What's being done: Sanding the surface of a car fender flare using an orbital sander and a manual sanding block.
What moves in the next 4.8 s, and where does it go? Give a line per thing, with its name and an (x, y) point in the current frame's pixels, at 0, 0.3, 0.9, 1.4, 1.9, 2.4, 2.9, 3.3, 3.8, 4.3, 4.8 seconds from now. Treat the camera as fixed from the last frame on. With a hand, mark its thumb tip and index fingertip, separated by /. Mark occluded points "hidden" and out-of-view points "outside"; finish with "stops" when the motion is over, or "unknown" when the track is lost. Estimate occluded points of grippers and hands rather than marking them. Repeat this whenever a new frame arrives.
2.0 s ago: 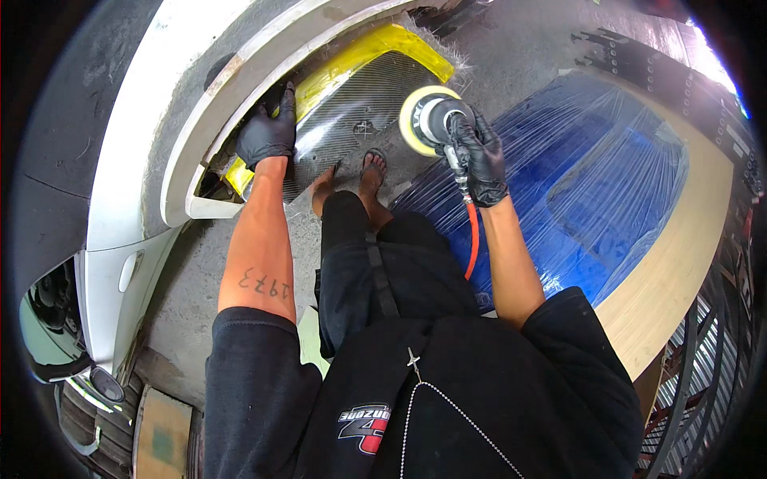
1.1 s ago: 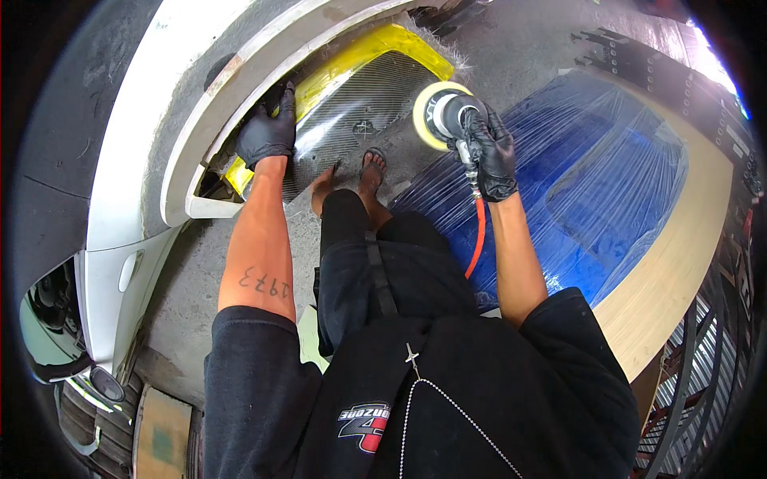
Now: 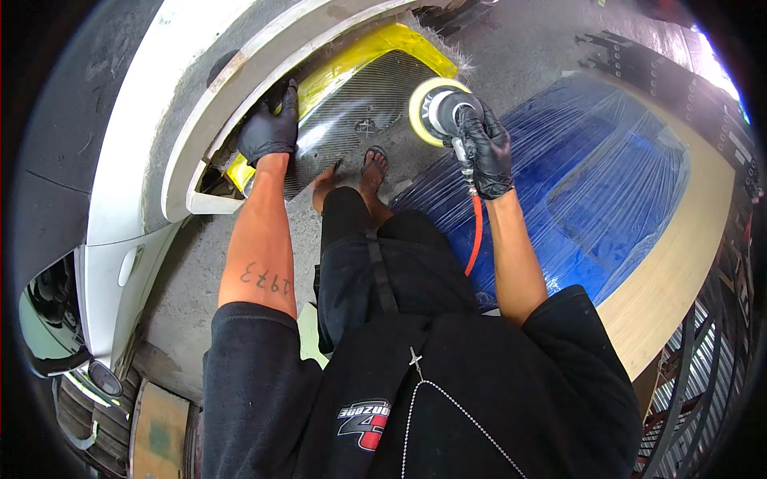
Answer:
pneumatic orbital sander with yellow pad: (445, 113) (443, 114) (453, 118) (450, 116) (450, 117) (467, 128) (442, 124) (441, 123) (447, 124) (447, 125) (463, 122)
right hand: (466, 114)/(464, 100) (467, 113)/(464, 100) (476, 121)/(475, 105) (473, 115)/(469, 102) (472, 116)/(470, 102) (493, 127)/(492, 115) (465, 122)/(464, 107) (464, 123)/(463, 108) (468, 125)/(468, 108) (470, 126)/(465, 112) (487, 123)/(487, 109)

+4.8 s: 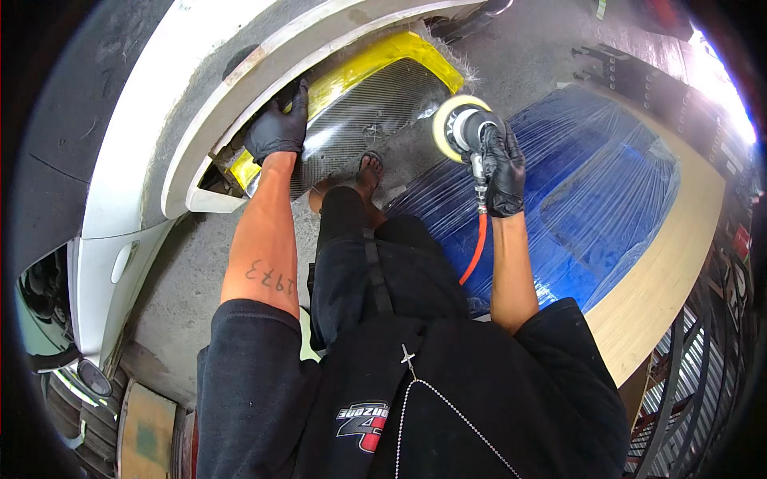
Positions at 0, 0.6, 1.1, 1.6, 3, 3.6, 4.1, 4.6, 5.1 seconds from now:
pneumatic orbital sander with yellow pad: (467, 131) (451, 130) (468, 123) (460, 120) (486, 147) (450, 101) (442, 104) (454, 102) (443, 106)
left hand: (307, 90)/(273, 97) (305, 88)/(275, 96) (305, 91)/(275, 99) (306, 90)/(276, 97) (328, 86)/(281, 81) (332, 93)/(291, 81) stops
right hand: (491, 133)/(490, 119) (473, 130)/(472, 114) (489, 128)/(487, 113) (480, 123)/(477, 109) (516, 156)/(512, 140) (469, 102)/(467, 91) (459, 110)/(456, 97) (478, 109)/(474, 98) (461, 113)/(458, 100)

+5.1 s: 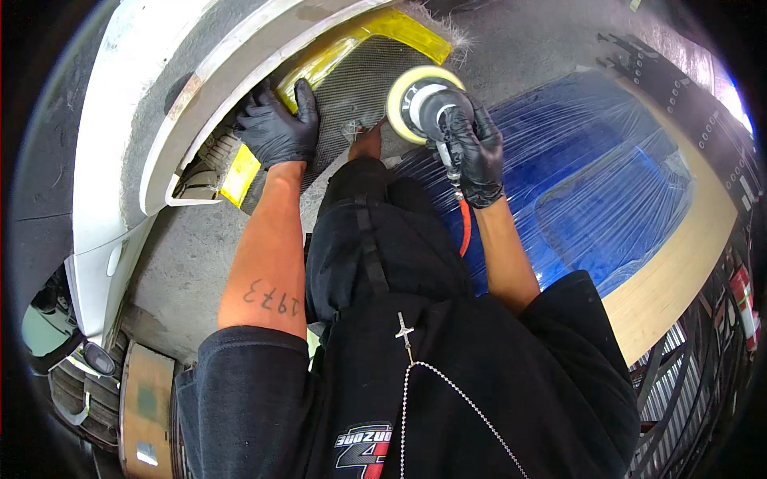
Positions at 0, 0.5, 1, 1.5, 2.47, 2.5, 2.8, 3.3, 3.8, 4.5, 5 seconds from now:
pneumatic orbital sander with yellow pad: (431, 107) (425, 106) (427, 105) (427, 105) (427, 111) (413, 114) (416, 108) (405, 109) (453, 111) (413, 115) (411, 107)
carbon fiber panel with yellow taped edge: (339, 102) (338, 104) (338, 103) (338, 102) (355, 87) (349, 95) (338, 98) (332, 95) (343, 93) (341, 94) (337, 101)
left hand: (306, 87)/(262, 79) (307, 88)/(261, 82) (309, 88)/(260, 79) (309, 88)/(262, 79) (310, 88)/(279, 76) (309, 92)/(282, 76) (292, 98)/(260, 97) (287, 100)/(253, 94) (299, 91)/(263, 85) (298, 93)/(261, 84) (309, 89)/(264, 81)
right hand: (451, 119)/(451, 99) (451, 113)/(447, 98) (453, 111)/(451, 94) (452, 111)/(452, 95) (433, 130)/(436, 123) (424, 133)/(431, 125) (425, 121)/(426, 100) (416, 128)/(416, 117) (477, 121)/(477, 106) (427, 127)/(427, 112) (434, 112)/(430, 100)

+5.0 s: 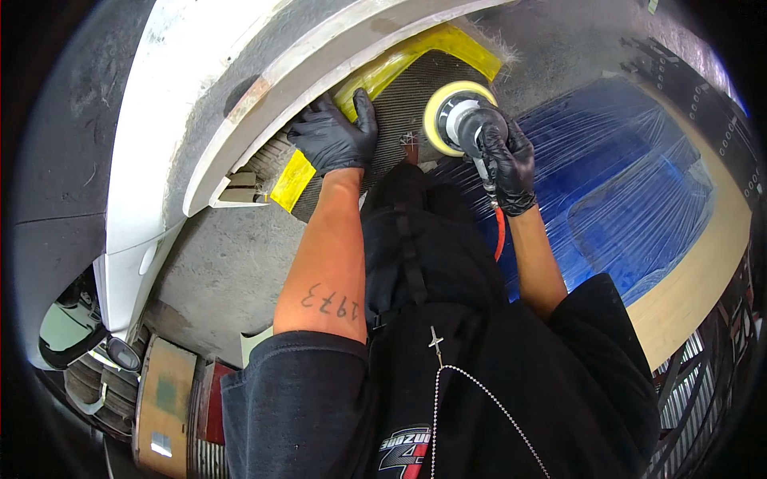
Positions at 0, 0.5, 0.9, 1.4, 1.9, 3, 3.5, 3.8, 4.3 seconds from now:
pneumatic orbital sander with yellow pad: (465, 121) (474, 120) (469, 123) (480, 122) (498, 127) (489, 114) (517, 124) (508, 120) (505, 118)
right hand: (487, 127)/(482, 114) (499, 126)/(496, 111) (493, 129)/(491, 113) (503, 126)/(500, 113) (522, 137)/(521, 121) (513, 126)/(511, 110) (541, 137)/(541, 117) (533, 131)/(532, 112) (533, 126)/(529, 109)

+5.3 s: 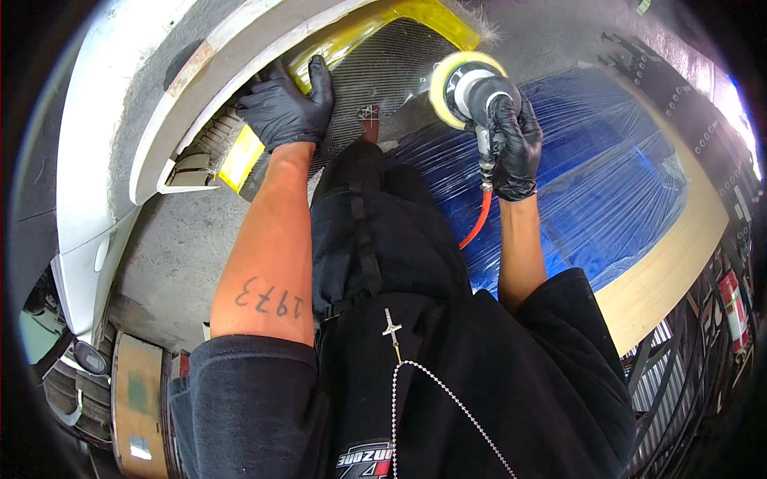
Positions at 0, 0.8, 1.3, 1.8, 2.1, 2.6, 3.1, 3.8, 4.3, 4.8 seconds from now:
pneumatic orbital sander with yellow pad: (473, 93) (489, 101) (471, 102) (473, 105) (470, 105) (475, 108) (474, 111) (467, 115) (464, 117) (457, 119)
right hand: (502, 103)/(499, 86) (518, 114)/(518, 96) (500, 114)/(503, 93) (499, 117)/(502, 98) (497, 117)/(500, 97) (505, 120)/(505, 101) (503, 123)/(506, 103) (498, 125)/(495, 107) (491, 130)/(491, 111) (485, 129)/(484, 109)

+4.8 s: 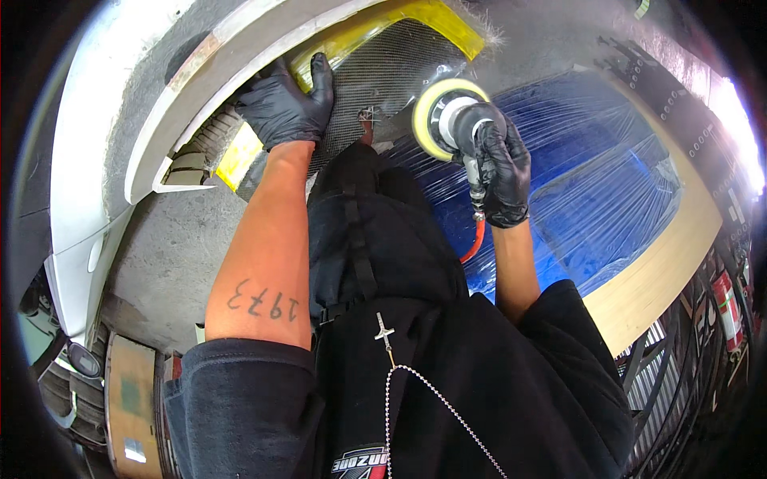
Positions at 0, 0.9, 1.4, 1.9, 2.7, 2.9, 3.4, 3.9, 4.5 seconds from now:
pneumatic orbital sander with yellow pad: (458, 122) (467, 117) (549, 233) (545, 278) (500, 320) (471, 338) (443, 344) (471, 310) hidden
carbon fiber panel with yellow taped edge: (351, 79) (358, 77) (356, 83) (319, 70) (319, 107) (323, 108) (335, 98) (427, 133) (635, 225)
left hand: (323, 61)/(275, 52) (327, 57)/(279, 42) (323, 63)/(273, 48) (296, 45)/(277, 21) (323, 43)/(309, 9) (328, 34)/(307, 4) (310, 55)/(297, 31) (400, 104)/(384, 104) (648, 179)/(639, 179)
right hand: (486, 133)/(485, 113) (496, 133)/(493, 113) (573, 263)/(564, 237) (555, 313)/(555, 287) (512, 361)/(515, 328) (482, 381)/(489, 345) (449, 369)/(459, 348) (468, 332)/(482, 321) unknown

